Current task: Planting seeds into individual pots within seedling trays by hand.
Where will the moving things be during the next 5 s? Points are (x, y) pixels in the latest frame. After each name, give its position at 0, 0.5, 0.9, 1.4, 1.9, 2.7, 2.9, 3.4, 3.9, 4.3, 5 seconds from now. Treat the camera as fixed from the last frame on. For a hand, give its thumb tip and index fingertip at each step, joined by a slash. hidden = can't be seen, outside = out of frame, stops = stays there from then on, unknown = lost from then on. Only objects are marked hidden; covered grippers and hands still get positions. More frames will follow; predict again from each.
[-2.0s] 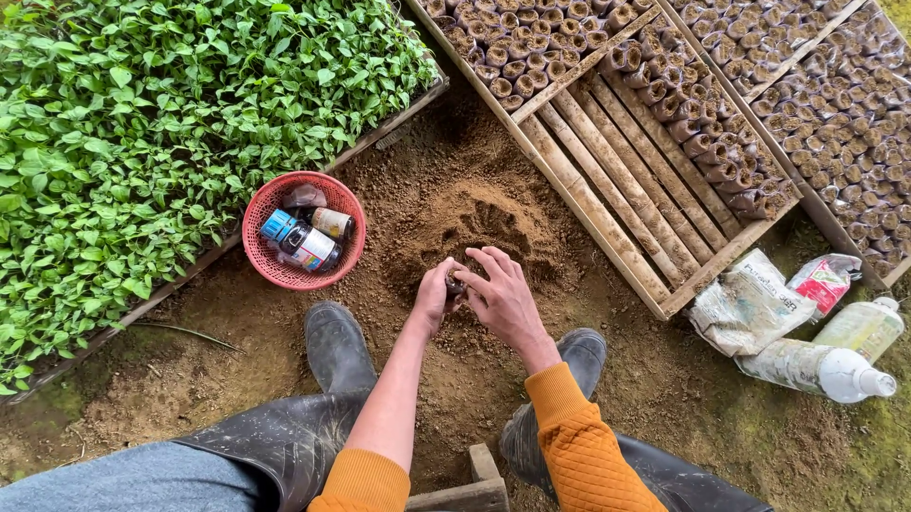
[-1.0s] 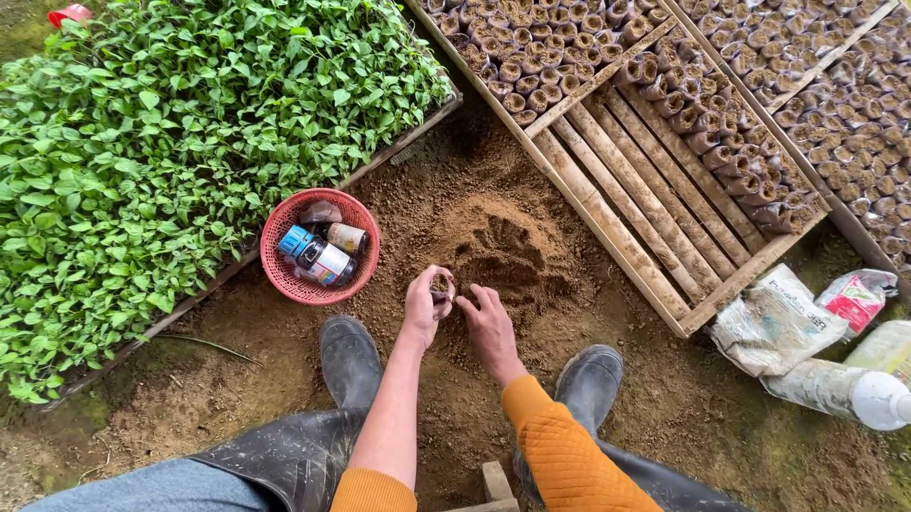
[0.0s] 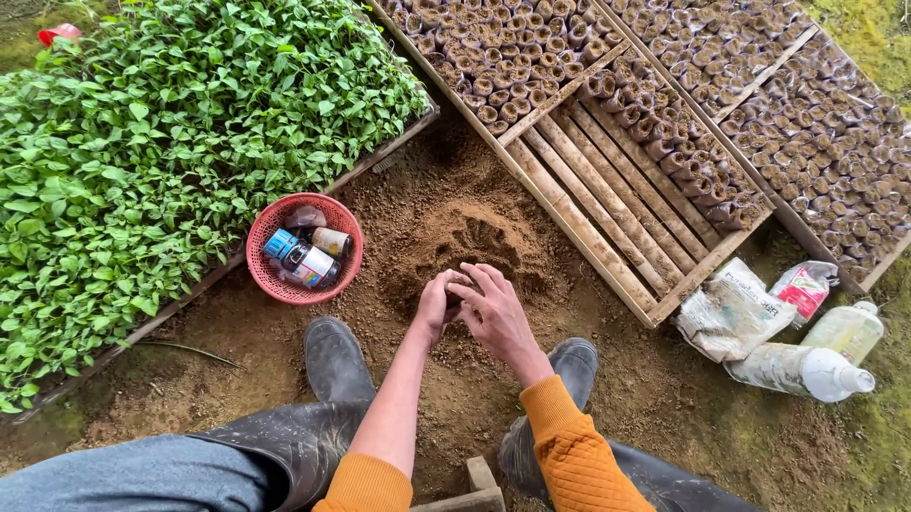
small soil-filled plastic seedling bag: (454, 296) (458, 297) (458, 295) (451, 293) (450, 288) (436, 285) (443, 283) (454, 287) (446, 294) (449, 296) (441, 288)
left hand: (451, 268)/(471, 278) (459, 277)/(472, 290) (458, 276)/(465, 292) (449, 270)/(458, 290) (451, 268)/(464, 281) (433, 271)/(445, 277) (440, 271)/(454, 278) (452, 273)/(468, 282) (451, 279)/(457, 292) (457, 281)/(453, 298) (437, 268)/(456, 279)
right hand: (466, 304)/(450, 288) (463, 291)/(467, 288) (476, 285)/(463, 280) (460, 302)/(457, 296) (453, 302)/(454, 298) (483, 301)/(479, 294) (462, 285)/(459, 276) (470, 303)/(452, 286) (457, 304)/(453, 295) (460, 304)/(455, 299) (479, 297)/(456, 269)

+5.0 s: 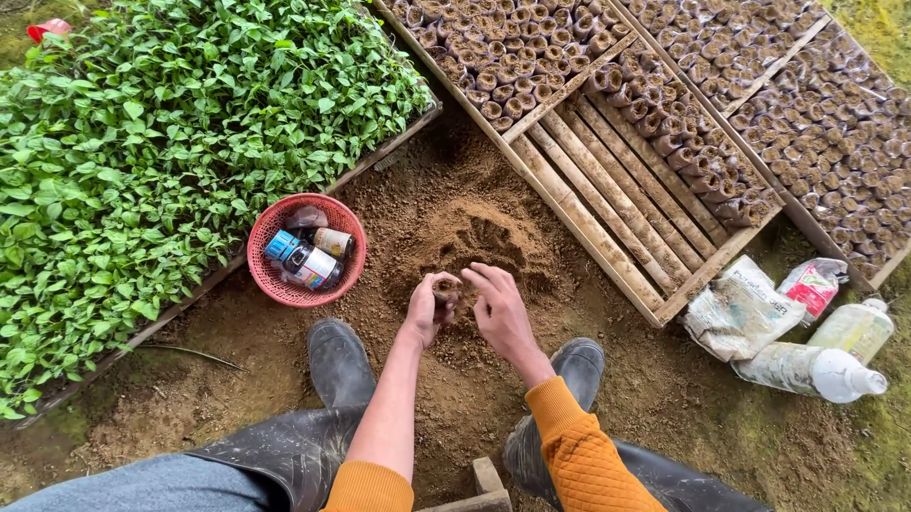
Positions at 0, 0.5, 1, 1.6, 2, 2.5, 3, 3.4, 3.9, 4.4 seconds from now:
small soil-filled plastic seedling bag: (444, 292) (431, 285) (454, 283) (457, 290) (456, 292) (457, 290) (459, 290) (452, 289) (419, 290) (436, 291)
left hand: (441, 272)/(460, 282) (429, 272)/(445, 281) (445, 263)/(466, 273) (451, 271)/(470, 285) (453, 271)/(463, 290) (450, 267)/(467, 280) (452, 260)/(465, 280) (448, 268)/(466, 279) (417, 274)/(432, 283) (432, 275)/(446, 284)
right hand: (483, 302)/(461, 273) (470, 292)/(463, 284) (456, 297)/(468, 263) (467, 302)/(462, 290) (465, 306)/(465, 302) (456, 304)/(465, 297) (453, 302)/(458, 281) (450, 308)/(450, 282) (464, 311)/(464, 289) (452, 286)/(447, 278)

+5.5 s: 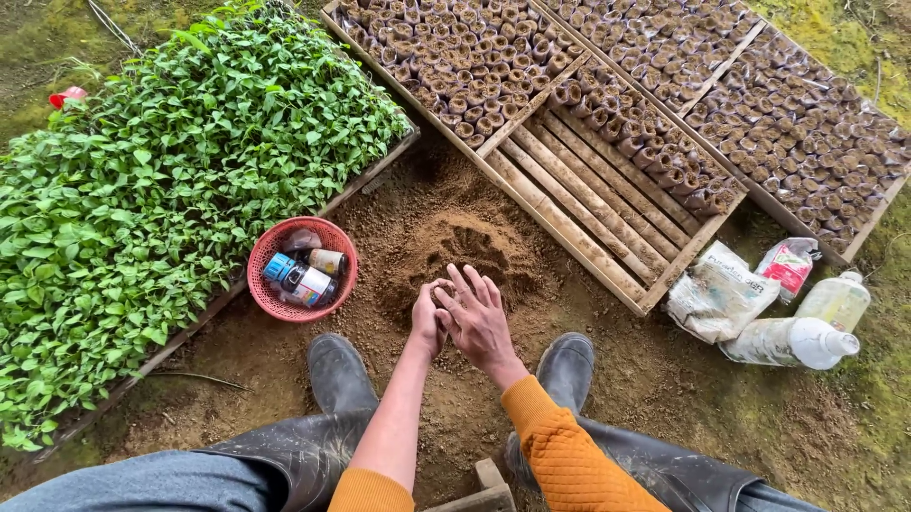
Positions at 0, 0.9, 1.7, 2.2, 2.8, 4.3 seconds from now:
small soil-filled plastic seedling bag: (443, 297) (443, 294) (437, 296) (442, 295) (481, 293) (572, 100)
left hand: (436, 280)/(451, 285) (433, 269)/(455, 279) (400, 269)/(450, 279) (397, 273)/(453, 281) (433, 271)/(461, 287) (505, 346)/(421, 324)
right hand: (437, 310)/(436, 290) (436, 307)/(437, 279) (436, 306)/(436, 286) (439, 308)/(438, 279) (475, 305)/(475, 290) (560, 95)/(572, 91)

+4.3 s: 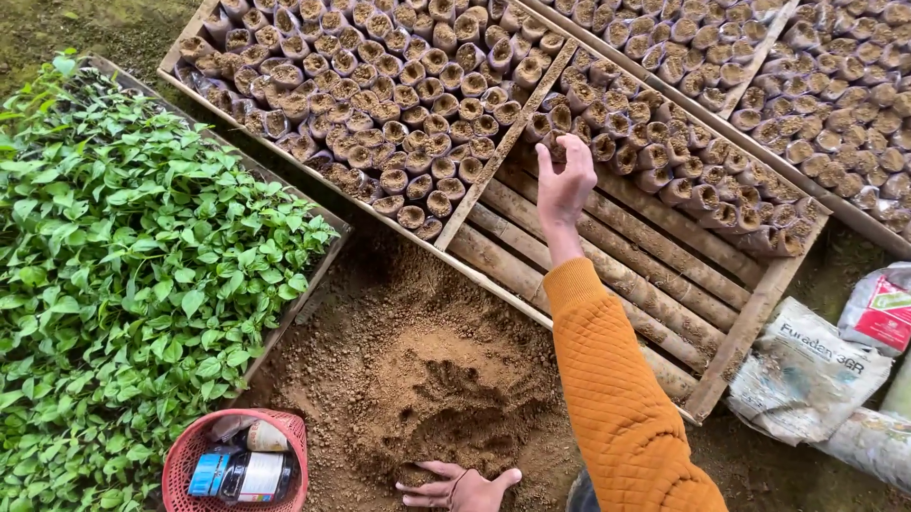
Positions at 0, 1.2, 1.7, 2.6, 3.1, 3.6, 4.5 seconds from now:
left hand: (523, 472)/(415, 469) (520, 473)/(413, 470) (518, 479)/(418, 467) outside/(419, 471) outside/(378, 510) outside outside/(374, 504)
right hand: (540, 144)/(558, 138) (544, 162)/(565, 136) (523, 337)/(530, 324) outside (392, 504)/(378, 492) outside outside

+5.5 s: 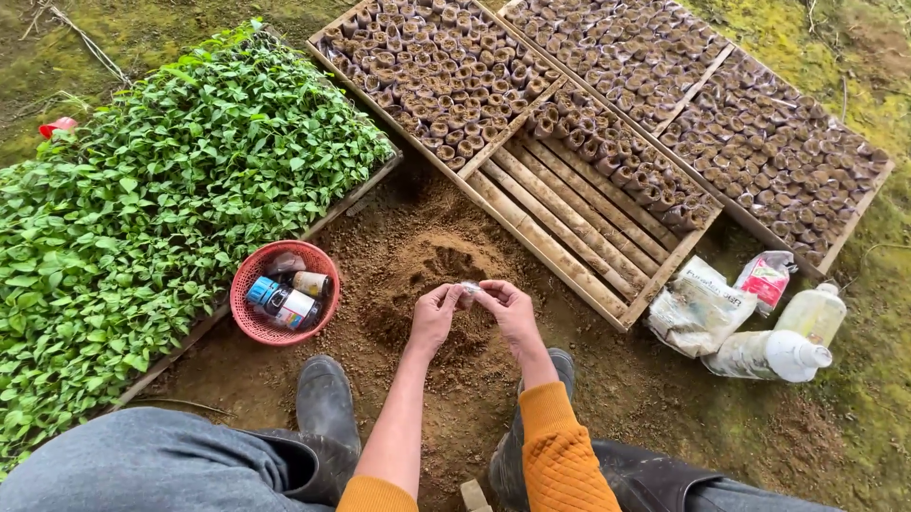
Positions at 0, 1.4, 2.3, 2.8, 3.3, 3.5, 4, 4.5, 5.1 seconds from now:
small clear plastic seedling bag: (468, 292) (449, 301) (453, 299) (447, 308) (442, 309) (445, 310) (450, 311) (454, 308) (425, 314)
left hand: (462, 284)/(470, 298) (447, 300)/(440, 288) (418, 284)/(428, 284) (443, 297)/(434, 289) (441, 301)/(430, 289) (444, 298)/(436, 289) (412, 275)/(427, 285) (444, 296)/(435, 291) (413, 300)/(400, 280)
right hand: (474, 294)/(480, 282) (458, 301)/(458, 289) (470, 297)/(468, 297) (457, 303)/(455, 303) (454, 307)/(453, 306) (451, 303)/(452, 301) (456, 298)/(456, 302) (440, 309)/(445, 295) (412, 343)/(409, 310)

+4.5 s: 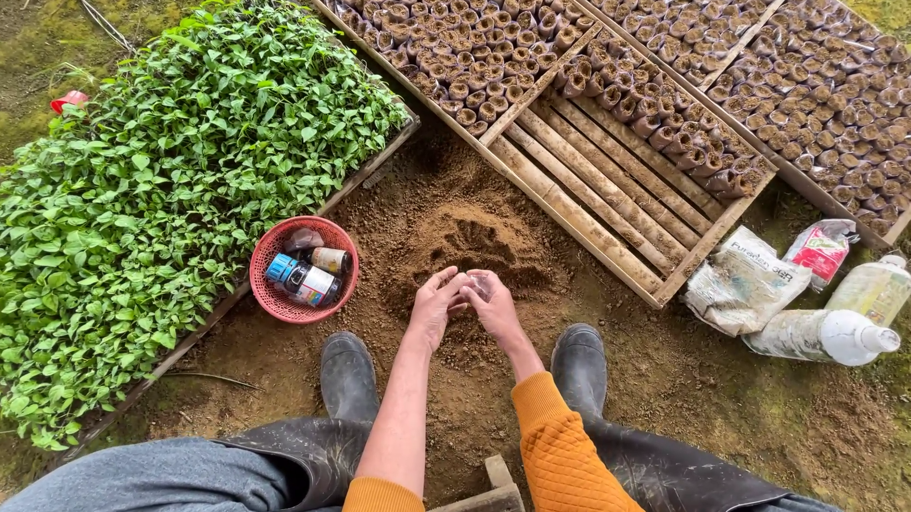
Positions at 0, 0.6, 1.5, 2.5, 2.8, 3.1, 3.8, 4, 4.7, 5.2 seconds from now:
small clear plastic seedling bag: (477, 287) (446, 294) (439, 303) (452, 305) (450, 303) (447, 301) (442, 295) (441, 294) (449, 295) (452, 286)
left hand: (467, 275)/(457, 269) (434, 279)/(420, 258) (461, 328)/(451, 336) (472, 329)/(464, 329) (488, 321)/(476, 326) (464, 331)/(455, 331) (486, 326)/(475, 331) (467, 324)/(463, 324) (477, 325)/(467, 329) (480, 316)/(474, 316)
right hand: (463, 288)/(468, 273) (434, 324)/(430, 290) (460, 288)/(445, 283) (473, 291)/(475, 276) (488, 300)/(493, 272) (465, 277)/(484, 275) (481, 289)/(480, 271) (487, 294)/(495, 317) (472, 262)/(463, 269) (489, 283)/(491, 273)

